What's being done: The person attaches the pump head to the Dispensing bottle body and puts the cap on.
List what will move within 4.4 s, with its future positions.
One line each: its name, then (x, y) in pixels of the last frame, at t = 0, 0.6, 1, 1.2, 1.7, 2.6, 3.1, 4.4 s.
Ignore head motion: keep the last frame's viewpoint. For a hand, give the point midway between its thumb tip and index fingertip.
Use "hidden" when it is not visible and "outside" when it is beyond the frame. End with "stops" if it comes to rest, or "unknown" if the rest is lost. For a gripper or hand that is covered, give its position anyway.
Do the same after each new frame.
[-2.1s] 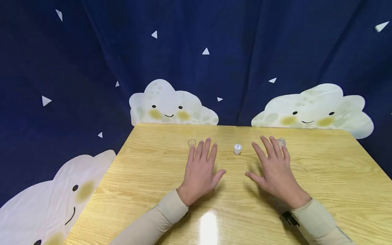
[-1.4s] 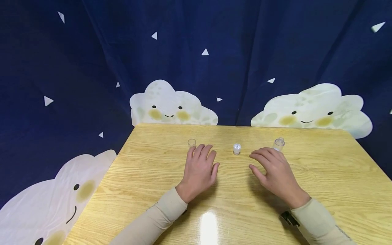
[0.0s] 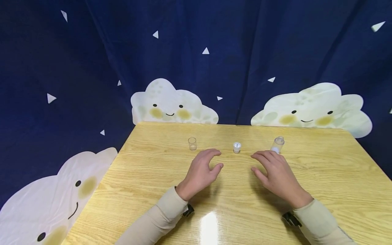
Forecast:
right hand: (253, 162) (259, 161) (269, 155) (277, 150) (285, 148) (282, 145) (280, 143) (276, 140)

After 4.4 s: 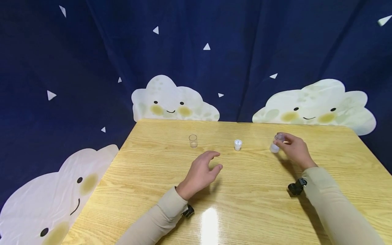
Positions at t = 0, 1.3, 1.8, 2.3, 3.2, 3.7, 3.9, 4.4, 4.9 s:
clear dispensing bottle body: (277, 142) (276, 146) (272, 148) (266, 150) (257, 155) (253, 157) stops
right hand: (278, 137) (275, 143) (271, 146) (265, 148) (256, 153) (251, 153) stops

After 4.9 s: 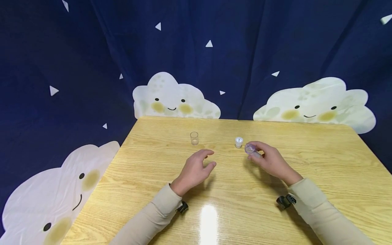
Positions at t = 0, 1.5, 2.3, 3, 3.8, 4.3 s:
left hand: (216, 157) (219, 151) (230, 140) (239, 137) (240, 140) (241, 141)

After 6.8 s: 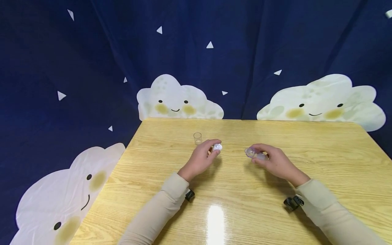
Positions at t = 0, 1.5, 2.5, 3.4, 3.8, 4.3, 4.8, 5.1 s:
clear dispensing bottle body: (256, 154) (255, 156) (252, 154) (251, 154) (249, 155) (248, 156) stops
white pump head: (217, 147) (218, 151) (221, 150) (226, 151) (227, 152) (231, 153) stops
left hand: (222, 145) (222, 148) (225, 149) (232, 151) (233, 151) (236, 153) stops
right hand: (253, 153) (252, 154) (249, 153) (248, 154) (246, 153) (244, 155) (242, 157) (241, 157)

